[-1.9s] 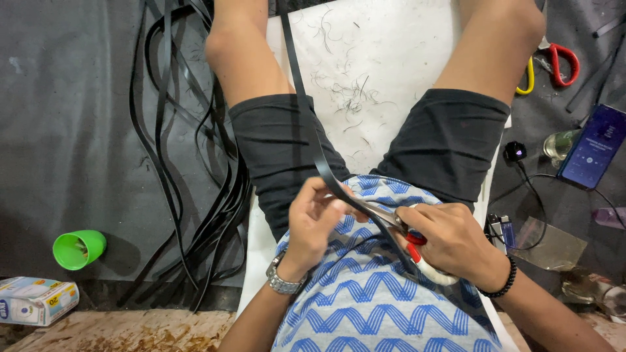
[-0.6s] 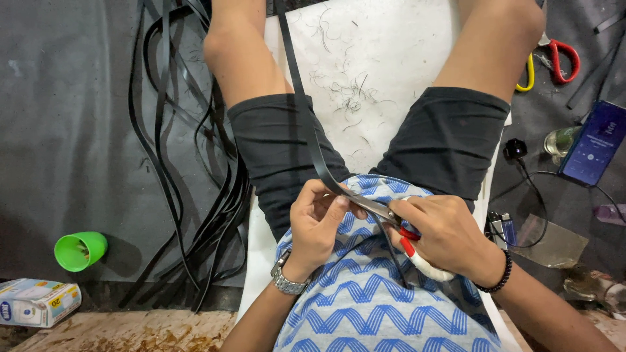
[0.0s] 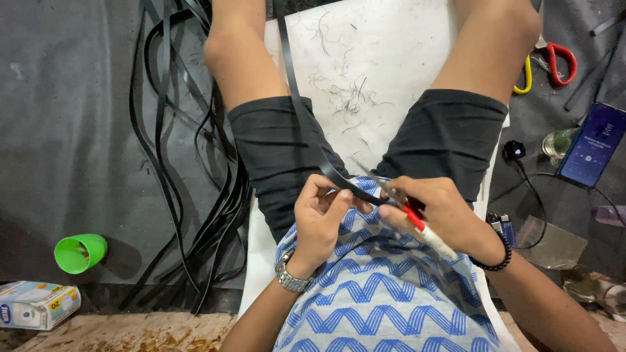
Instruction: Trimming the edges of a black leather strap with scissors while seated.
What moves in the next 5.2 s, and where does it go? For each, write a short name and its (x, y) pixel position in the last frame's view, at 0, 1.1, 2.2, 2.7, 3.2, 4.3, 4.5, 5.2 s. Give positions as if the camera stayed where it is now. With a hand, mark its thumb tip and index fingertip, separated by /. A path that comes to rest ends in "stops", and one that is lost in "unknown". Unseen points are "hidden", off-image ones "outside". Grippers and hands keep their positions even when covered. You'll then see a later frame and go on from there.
red scissors with white-wrapped handles: (401, 202) (405, 225) (416, 259) (452, 172) (445, 154) stops
black leather strap: (319, 156) (323, 158) (349, 159) (323, 167) (325, 165) (291, 194) (325, 208) (352, 240)
left hand: (347, 191)/(346, 187) (352, 200)/(353, 198) (348, 184)/(339, 168) (337, 185)/(350, 178) (352, 187)/(354, 184) (236, 171)/(254, 169) (291, 190)/(307, 185) (279, 179)/(298, 175)
right hand: (386, 209)/(385, 197) (401, 229)/(396, 214) (404, 257)/(409, 249) (430, 178)/(448, 166) (395, 223)/(390, 199) (501, 223)/(495, 206) (432, 223)/(420, 182) (385, 266)/(378, 256)

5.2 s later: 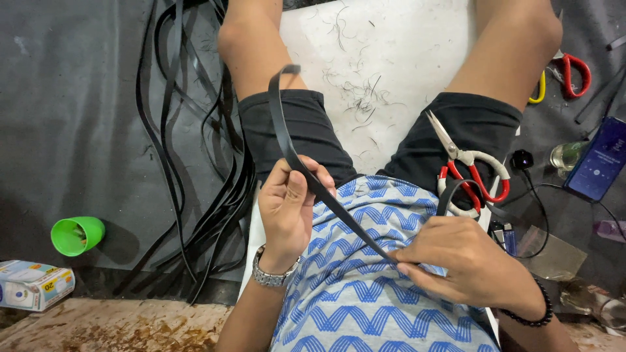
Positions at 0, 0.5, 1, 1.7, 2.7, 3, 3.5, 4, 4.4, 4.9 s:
black leather strap: (367, 240) (373, 271) (377, 230) (390, 234) (398, 226) (406, 220) (423, 202) (429, 197) (433, 191) (431, 196)
left hand: (297, 173)/(314, 170) (313, 185)/(329, 180) (358, 214)/(365, 209) (368, 224)/(376, 228) (240, 225)/(238, 244) (247, 226)/(247, 244) (218, 196)/(234, 208) (232, 207)/(249, 210) (249, 217)/(270, 212) (290, 229)/(299, 218)
right hand: (397, 267)/(391, 257) (407, 288)/(389, 260) (378, 232)/(381, 228) (400, 231)/(401, 236) (443, 215)/(443, 218) (456, 210)/(454, 214) (480, 200)/(479, 203) (493, 202)/(489, 199) (492, 204)/(491, 202) (479, 221)/(480, 214)

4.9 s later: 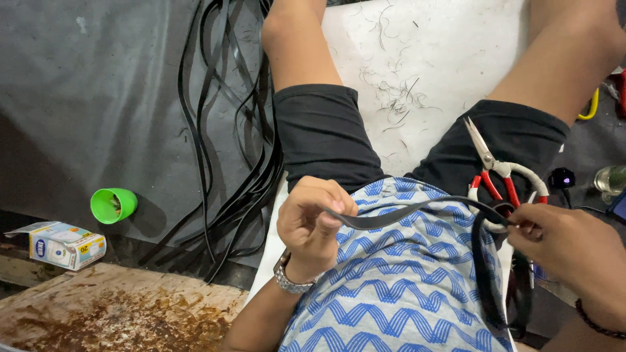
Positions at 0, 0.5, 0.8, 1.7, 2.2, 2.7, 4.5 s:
black leather strap: (469, 202) (421, 216) (429, 221) (416, 237) (415, 247) (413, 245) hidden
left hand: (331, 217)/(338, 208) (368, 190)/(360, 198) (359, 184)/(346, 176) (307, 169)/(305, 172) (269, 158)/(268, 166) (251, 147)/(250, 156) outside
right hand: (515, 235)/(516, 229) (407, 235)/(409, 200) (420, 234)/(397, 215) (413, 254)/(411, 259) (421, 267)/(440, 276) (429, 273)/(432, 267) unknown

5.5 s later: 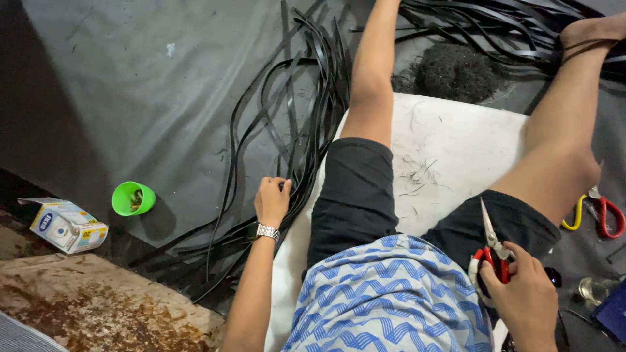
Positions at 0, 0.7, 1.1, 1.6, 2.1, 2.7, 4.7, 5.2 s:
black leather strap: (281, 176) (382, 139) (353, 178) (390, 174) (363, 180) (358, 186) (500, 244) (500, 235)
left hand: (288, 181)/(284, 183) (394, 169)/(395, 146) (259, 103)/(250, 99) (411, 211)/(428, 214) (434, 217)/(434, 200) (429, 222)/(430, 211) (367, 198)/(389, 192) (379, 206)/(419, 188)
right hand: (487, 267)/(508, 247) (376, 242)/(372, 218) (476, 273)/(465, 277) (460, 247)/(449, 246) (447, 255)/(433, 247) (446, 256)/(429, 262) unknown

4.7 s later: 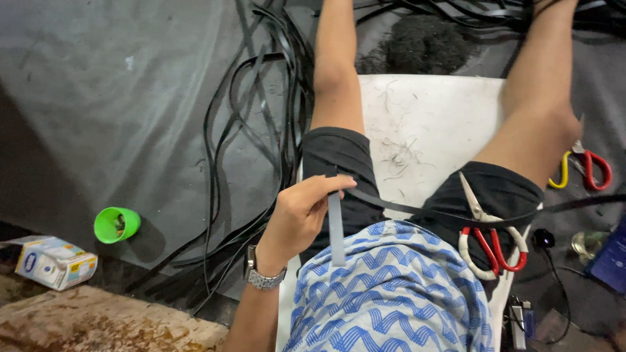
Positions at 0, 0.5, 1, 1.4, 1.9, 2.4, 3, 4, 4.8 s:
red scissors with white-wrapped handles: (483, 221) (483, 221) (483, 221) (483, 221) (483, 221) (476, 221) (441, 240) (412, 271) (416, 275)
black leather strap: (469, 222) (467, 214) (439, 270) (390, 166) (355, 110) (364, 120) (357, 128) (358, 132) (361, 134)
left hand: (334, 189)/(355, 181) (345, 198)/(382, 175) (338, 204)/(378, 182) (332, 217)/(369, 196) (366, 177)/(352, 160) (368, 190)/(357, 173) (377, 199)/(364, 181) (383, 230)/(367, 200) (385, 231)/(372, 199)

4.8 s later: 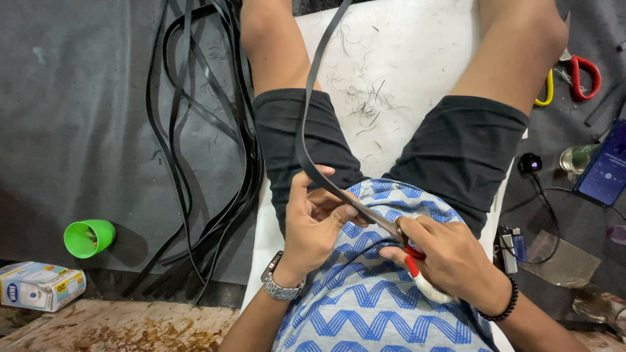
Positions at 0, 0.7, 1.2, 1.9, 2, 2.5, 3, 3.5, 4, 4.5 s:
red scissors with white-wrapped handles: (402, 239) (405, 237) (411, 237) (426, 243) (419, 254) (402, 239) (405, 240) (415, 230) (423, 244) (403, 236)
black leather strap: (307, 100) (323, 99) (330, 99) (311, 102) (308, 103) (326, 107) (338, 110) (332, 111) (306, 113) (318, 116)
left hand: (356, 209)/(335, 175) (372, 216)/(353, 183) (382, 222)/(365, 186) (331, 193)/(330, 181) (332, 194)/(331, 184) (356, 207)/(349, 195) (369, 213)/(359, 191) (372, 214)/(362, 193) (332, 189)/(331, 178) (354, 202)/(348, 193)
right hand: (384, 254)/(405, 231) (386, 252)/(408, 232) (393, 251)/(403, 228) (406, 240)/(410, 235) (401, 250)/(411, 247) (401, 240)/(399, 233) (403, 237)/(407, 237) (399, 235)/(398, 235) (404, 244)/(410, 239) (410, 238)/(407, 244)

